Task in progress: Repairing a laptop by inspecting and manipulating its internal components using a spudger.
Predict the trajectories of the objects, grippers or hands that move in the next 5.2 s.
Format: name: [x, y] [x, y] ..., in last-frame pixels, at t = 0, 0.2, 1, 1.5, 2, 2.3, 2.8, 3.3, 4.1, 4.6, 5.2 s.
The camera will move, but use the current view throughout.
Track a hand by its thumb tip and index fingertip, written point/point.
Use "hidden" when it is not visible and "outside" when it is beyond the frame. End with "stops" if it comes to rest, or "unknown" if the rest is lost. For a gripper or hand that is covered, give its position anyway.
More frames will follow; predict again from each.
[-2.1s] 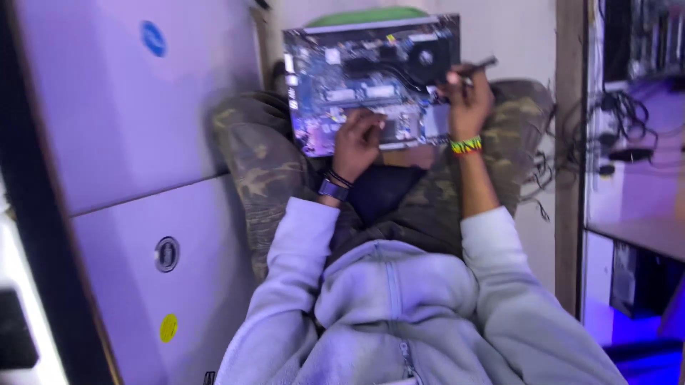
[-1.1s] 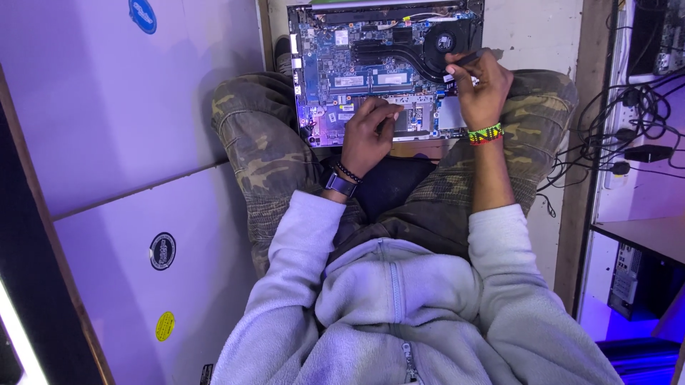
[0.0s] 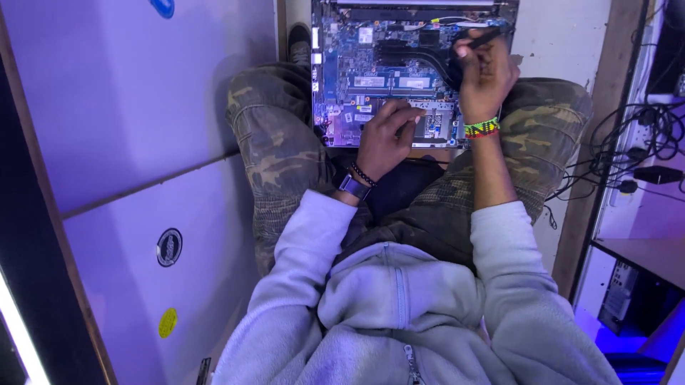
open laptop with exposed motherboard: [410, 72] [410, 72] [410, 72] [410, 72] [406, 82] [410, 81] [414, 78] [410, 76] [419, 57] [418, 46] [418, 39]
black spudger: [479, 41] [481, 39] [474, 46] [490, 48] [525, 46] [512, 66] hidden hidden hidden hidden hidden
left hand: [411, 122]/[424, 112] [410, 121]/[422, 111] [411, 123]/[418, 117] [390, 111]/[395, 100] [319, 88]/[320, 76] [321, 87]/[311, 68] [336, 86]/[306, 57] [325, 59]/[317, 65] outside outside outside/[336, 10]
right hand: [462, 41]/[470, 34] [463, 39]/[471, 35] [437, 52]/[467, 58] [475, 52]/[483, 50] [513, 48]/[473, 59] [504, 44]/[497, 42] [504, 51]/[519, 45] [483, 47]/[490, 52] outside outside outside/[512, 1]

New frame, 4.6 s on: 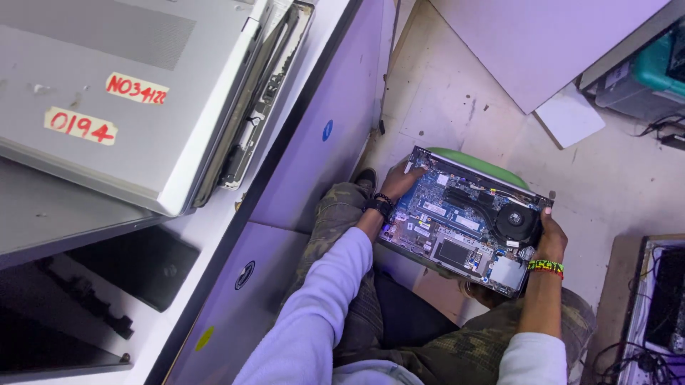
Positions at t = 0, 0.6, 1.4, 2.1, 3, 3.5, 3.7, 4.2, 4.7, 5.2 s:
left hand: [424, 168]/[426, 161] [417, 170]/[419, 177] [413, 161]/[410, 154] [418, 169]/[412, 167] [408, 172]/[407, 175] [408, 173]/[407, 173] [408, 172]/[407, 171] [407, 172]/[403, 178] stops
right hand: [544, 206]/[544, 214] [548, 207]/[539, 220] [527, 206]/[544, 207] [525, 215]/[547, 213] [526, 213]/[546, 212] [527, 212]/[548, 214] [528, 210]/[549, 213] [527, 207]/[549, 212] [517, 209]/[552, 214] [516, 207]/[551, 213]

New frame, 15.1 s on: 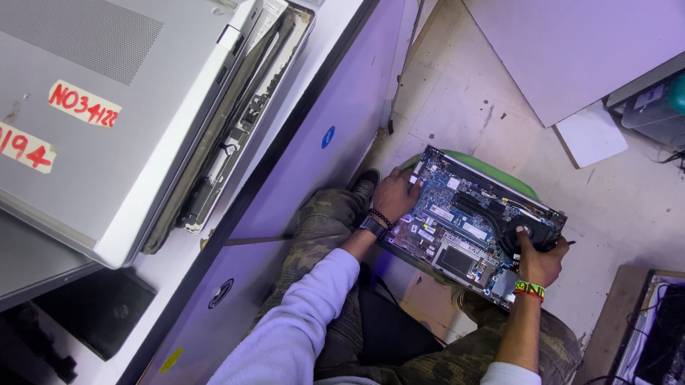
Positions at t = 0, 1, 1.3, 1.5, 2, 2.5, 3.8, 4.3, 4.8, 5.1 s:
open laptop with exposed motherboard: [471, 225] [472, 224] [471, 223] [472, 224] [485, 229] [474, 228] stops
left hand: [421, 182]/[410, 179] [409, 192]/[408, 185] [419, 186]/[413, 182] [416, 186]/[413, 184] [422, 185]/[425, 189] [414, 188]/[414, 189] [421, 183]/[415, 185] [421, 184]/[414, 184] [421, 184]/[415, 182] [426, 188]/[424, 180]
right hand: [520, 230]/[557, 239] [522, 228]/[558, 237] [523, 228]/[550, 237] [525, 226]/[550, 236] [537, 238]/[570, 248] [526, 231]/[557, 238] [532, 235]/[557, 238] [531, 234]/[555, 238] [523, 230]/[555, 238] [522, 229]/[555, 238]

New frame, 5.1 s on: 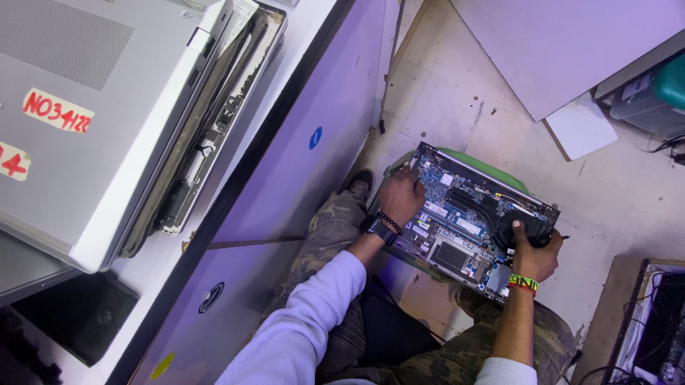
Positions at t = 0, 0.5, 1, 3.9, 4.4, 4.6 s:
black spudger: [557, 237] [561, 241] [566, 245] [525, 202] stops
left hand: [418, 185]/[416, 178] [444, 217]/[445, 209] [471, 247]/[475, 238] unknown
right hand: [515, 223]/[549, 230] [530, 236]/[546, 232] [570, 247]/[551, 238] [516, 191]/[511, 184] stops

